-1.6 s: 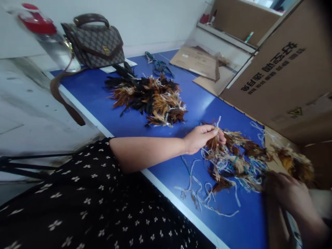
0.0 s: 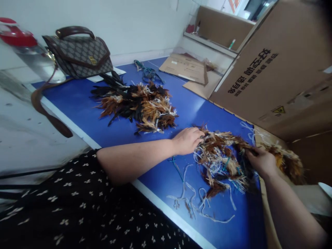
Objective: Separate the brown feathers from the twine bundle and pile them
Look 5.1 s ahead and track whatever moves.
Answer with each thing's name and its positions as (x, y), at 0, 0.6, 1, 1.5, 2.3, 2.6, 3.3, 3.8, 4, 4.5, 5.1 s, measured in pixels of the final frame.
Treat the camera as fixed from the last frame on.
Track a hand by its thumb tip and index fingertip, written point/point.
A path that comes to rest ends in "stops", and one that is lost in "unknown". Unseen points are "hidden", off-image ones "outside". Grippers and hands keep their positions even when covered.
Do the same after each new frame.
tangle of brown feathers and twine: (223, 158) (225, 155) (224, 142) (226, 141) (227, 139) (228, 146) stops
pile of black and brown feathers: (136, 105) (136, 105) (136, 105) (136, 105) (136, 105) (135, 100) (128, 99) (122, 97) (122, 98) (131, 101) (131, 101)
loose white twine scraps: (195, 199) (186, 185) (192, 160) hidden hidden hidden hidden hidden hidden hidden hidden
left hand: (201, 140)/(205, 138) (206, 129)/(206, 125) (206, 129)/(207, 127) (196, 116)/(203, 116) (183, 97)/(183, 104) (166, 121)/(173, 119) unknown
right hand: (244, 148)/(249, 151) (188, 214)/(175, 199) (200, 162)/(192, 150) (199, 170)/(193, 150) (191, 135)/(191, 121) (151, 171)/(141, 151) (170, 123)/(171, 115) (166, 177)/(161, 156) (177, 177)/(170, 158) (224, 191)/(236, 172) (240, 167)/(242, 158)

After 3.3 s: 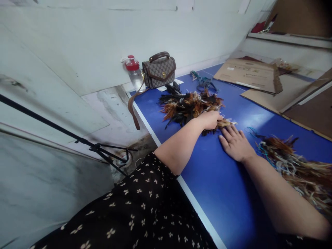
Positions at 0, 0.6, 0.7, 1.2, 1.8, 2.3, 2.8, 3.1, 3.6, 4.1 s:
small bunch of brown feathers: hidden hidden hidden hidden hidden (320, 236) outside outside outside outside
right hand: (220, 137)/(221, 128) (214, 199)/(212, 173) (226, 205)/(222, 179) outside outside (329, 247)/(319, 234) outside outside outside/(327, 246) outside

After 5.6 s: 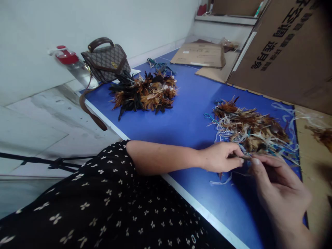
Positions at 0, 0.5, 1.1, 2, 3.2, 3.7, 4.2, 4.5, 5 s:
small bunch of brown feathers: (233, 160) (230, 163) (233, 158) (238, 151) (229, 145) (226, 150) (228, 150) (235, 161) (239, 162)
left hand: (245, 164)/(242, 160) (245, 157)/(242, 158) (243, 152)/(241, 151) (246, 153)/(243, 150) (235, 139)/(233, 141) (234, 136)/(230, 141) (236, 141)/(234, 146) (248, 156)/(241, 161) (245, 160)/(242, 164)
right hand: (252, 162)/(255, 158) (259, 161)/(259, 160) (240, 164)/(241, 164) (241, 160)/(245, 156) (236, 167)/(239, 168) (243, 170)/(245, 174) (257, 164)/(257, 161) (248, 158)/(252, 158) (244, 156)/(248, 161)

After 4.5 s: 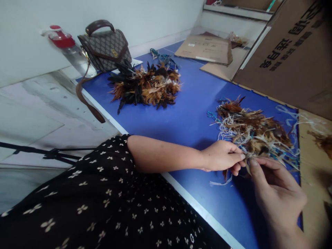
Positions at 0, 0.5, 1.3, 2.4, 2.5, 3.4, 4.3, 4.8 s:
small bunch of brown feathers: (237, 163) (241, 164) (240, 165) (238, 156) (238, 160) (237, 156) (230, 158) (225, 135)
left hand: (251, 159)/(243, 164) (247, 163)/(244, 166) (246, 162)/(242, 168) (241, 159)/(242, 162) (241, 159)/(241, 163) (236, 159)/(236, 162) (237, 157)/(234, 160) (229, 129)/(229, 131)
right hand: (251, 161)/(254, 161) (247, 159)/(250, 163) (245, 163)/(250, 163) (241, 165)/(251, 148) (243, 164)/(252, 151) (272, 161)/(262, 157) unknown

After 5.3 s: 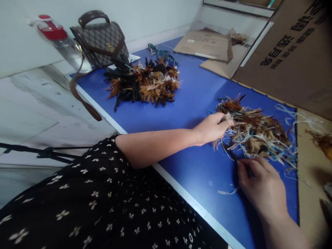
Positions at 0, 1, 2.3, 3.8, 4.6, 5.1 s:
small bunch of brown feathers: (222, 131) (229, 145) (228, 138) (218, 148) (221, 149) (223, 152)
left hand: (237, 121)/(230, 125) (239, 144)/(234, 150) (250, 140)/(238, 137) (230, 135)/(232, 140) (247, 128)/(236, 143) (249, 137)/(239, 149)
right hand: (237, 162)/(238, 163) (244, 150)/(243, 144) (245, 144)/(244, 146) (238, 151)/(239, 150) (238, 154)/(245, 142) (243, 152)/(241, 149)

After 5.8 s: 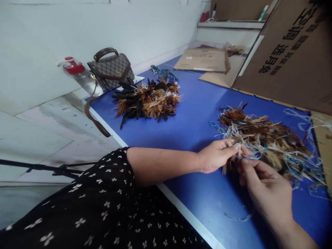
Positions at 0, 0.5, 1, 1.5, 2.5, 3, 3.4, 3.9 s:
small bunch of brown feathers: (232, 157) (232, 161) (237, 171) (233, 164) (230, 173) (227, 176) (223, 179) (222, 179)
left hand: (245, 145)/(246, 155) (247, 153)/(239, 161) (250, 172)/(241, 177) (248, 151)/(241, 160) (268, 170)/(247, 176) (266, 180)/(246, 183) (256, 184)/(240, 177) (253, 185)/(234, 176)
right hand: (242, 159)/(239, 168) (254, 157)/(252, 158) (257, 160)/(256, 160) (246, 164)/(246, 162) (248, 167)/(249, 161) (247, 166)/(246, 158) (241, 167)/(241, 160) (246, 168)/(245, 162)

